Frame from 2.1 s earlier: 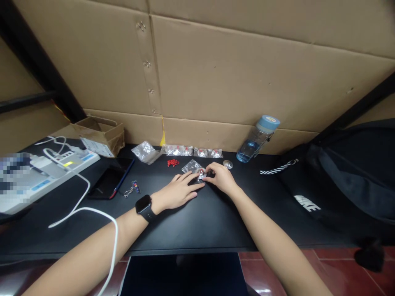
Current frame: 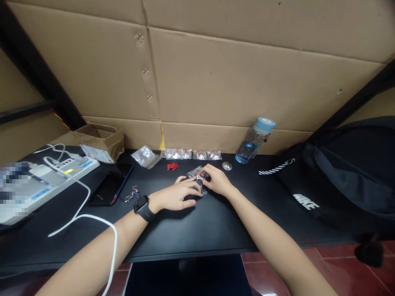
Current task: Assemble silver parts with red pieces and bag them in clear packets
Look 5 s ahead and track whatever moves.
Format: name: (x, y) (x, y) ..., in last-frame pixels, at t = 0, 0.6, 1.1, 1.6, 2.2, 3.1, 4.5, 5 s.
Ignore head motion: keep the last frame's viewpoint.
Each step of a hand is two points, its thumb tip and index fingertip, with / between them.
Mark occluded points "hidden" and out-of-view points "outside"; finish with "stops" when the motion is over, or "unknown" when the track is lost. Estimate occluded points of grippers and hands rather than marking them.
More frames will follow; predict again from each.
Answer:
silver disc assembly with red pieces: (199, 174) (198, 173) (198, 177) (197, 177) (196, 175) (197, 151) hidden hidden
clear plastic packet: (196, 177) (202, 178) (198, 177) (197, 178) (197, 176) (195, 152) (201, 154) (201, 154)
left hand: (195, 203)/(205, 200) (199, 185)/(200, 181) (192, 177)/(191, 171) (194, 183)/(193, 177) (192, 177)/(189, 180) (194, 189)/(195, 190) (176, 173)/(176, 170) (176, 173)/(175, 174)
right hand: (204, 179)/(201, 176) (207, 181)/(204, 177) (205, 177)/(206, 181) (206, 182)/(198, 176) (200, 180)/(200, 173) (198, 154)/(200, 148) (228, 170)/(225, 164) (227, 173)/(225, 167)

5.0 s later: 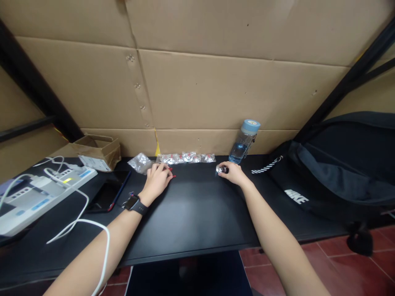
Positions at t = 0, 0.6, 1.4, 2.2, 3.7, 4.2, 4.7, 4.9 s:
round silver disc: (220, 169) (219, 169) (215, 182) (215, 184) (195, 180) (193, 184) stops
small red piece: (173, 175) (182, 178) (179, 177) (178, 180) (190, 182) (193, 185) (190, 184) (190, 183)
left hand: (172, 177)/(171, 178) (183, 180)/(183, 179) (180, 178)/(181, 177) (180, 179)/(180, 181) (190, 182)/(189, 181) stops
right hand: (221, 173)/(219, 168) (221, 173)/(217, 167) (221, 189)/(213, 180) (222, 191)/(211, 181) (197, 190)/(192, 175) (195, 191)/(190, 178) (192, 189)/(188, 176) (191, 189)/(188, 176)

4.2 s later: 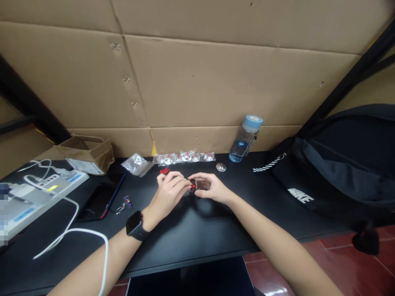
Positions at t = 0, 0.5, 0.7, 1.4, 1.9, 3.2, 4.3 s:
round silver disc: (193, 186) (191, 185) (190, 185) (189, 183) (194, 187) (198, 192) (198, 192)
small red piece: (193, 187) (189, 186) (189, 186) (188, 184) (194, 186) (200, 191) (200, 191)
left hand: (189, 186)/(190, 185) (187, 184)/(188, 184) (187, 184)/(188, 185) (185, 185)/(187, 186) (190, 195)/(196, 191) (169, 177)/(173, 173) (168, 176)/(170, 176)
right hand: (195, 195)/(189, 180) (191, 192)/(187, 178) (190, 192)/(187, 177) (191, 187)/(190, 188) (197, 185)/(196, 186) (222, 171)/(217, 167) (220, 170)/(218, 165)

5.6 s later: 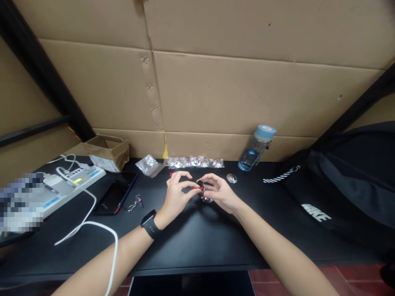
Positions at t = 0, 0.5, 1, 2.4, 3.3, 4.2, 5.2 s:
round silver disc: (207, 198) (207, 198) (207, 198) (207, 198) (196, 195) (199, 189) (208, 182)
round silver disc: (201, 186) (199, 185) (198, 185) (201, 189) (206, 188) (201, 189) (210, 182)
left hand: (198, 188)/(198, 187) (198, 187)/(199, 188) (196, 185)/(197, 186) (200, 193)/(203, 190) (197, 192)/(196, 193) (196, 185)/(197, 187) (154, 171)/(155, 167)
right hand: (204, 196)/(204, 180) (202, 195)/(204, 181) (198, 191)/(199, 188) (203, 187)/(202, 188) (210, 187)/(208, 188) (202, 187)/(201, 178) (206, 187)/(206, 171)

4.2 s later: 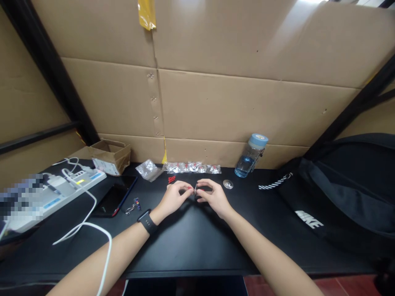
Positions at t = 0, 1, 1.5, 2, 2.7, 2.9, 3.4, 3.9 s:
round silver disc: (195, 193) (204, 186) (212, 178) (218, 180) (211, 195) (209, 196) (205, 197) (199, 195)
round silver disc: (197, 192) (206, 185) (213, 177) (219, 180) (212, 196) (211, 196) (206, 197) (199, 195)
small red piece: (195, 191) (201, 189) (209, 181) (218, 182) (212, 196) (209, 198) (207, 196) hidden
clear plastic packet: (148, 169) (146, 166) (173, 163) (199, 189) (196, 185) (195, 187) (194, 190) (193, 190)
left hand: (193, 190)/(194, 191) (153, 176)/(155, 171) (173, 175)/(177, 172) (196, 204)/(202, 197) (195, 216)/(204, 202) (195, 217)/(203, 203) (195, 218)/(204, 205) (195, 218)/(204, 206)
right hand: (198, 191)/(197, 182) (202, 191)/(203, 176) (210, 183)/(213, 171) (215, 188)/(215, 176) (208, 203)/(207, 197) (206, 204)/(207, 197) (208, 202)/(203, 196) (201, 200)/(203, 197)

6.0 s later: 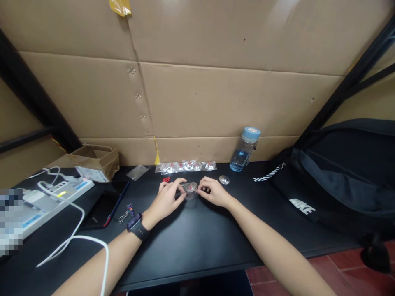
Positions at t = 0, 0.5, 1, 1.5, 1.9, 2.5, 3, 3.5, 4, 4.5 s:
round silver disc: (191, 188) (192, 189) (192, 190) (192, 192) (190, 191) (191, 189) (206, 164) stops
round silver disc: (191, 188) (192, 189) (192, 190) (192, 192) (190, 191) (191, 189) (206, 164) stops
clear plastic packet: (190, 191) (192, 191) (192, 187) (191, 192) (190, 192) (190, 190) (205, 164) stops
left hand: (184, 194)/(187, 182) (185, 195)/(187, 184) (186, 194)/(184, 182) (187, 200)/(189, 190) (184, 194)/(187, 190) (184, 190)/(185, 193) (184, 194)/(184, 196) (184, 195)/(185, 197) (146, 175)/(145, 168) (167, 184)/(170, 179)
right hand: (199, 192)/(199, 193) (201, 193)/(201, 193) (200, 188)/(201, 194) (201, 191)/(193, 184) (198, 192)/(194, 190) (195, 191)/(194, 188) (207, 162)/(210, 162) (207, 166)/(204, 163) (217, 177)/(214, 169) (225, 184)/(221, 180)

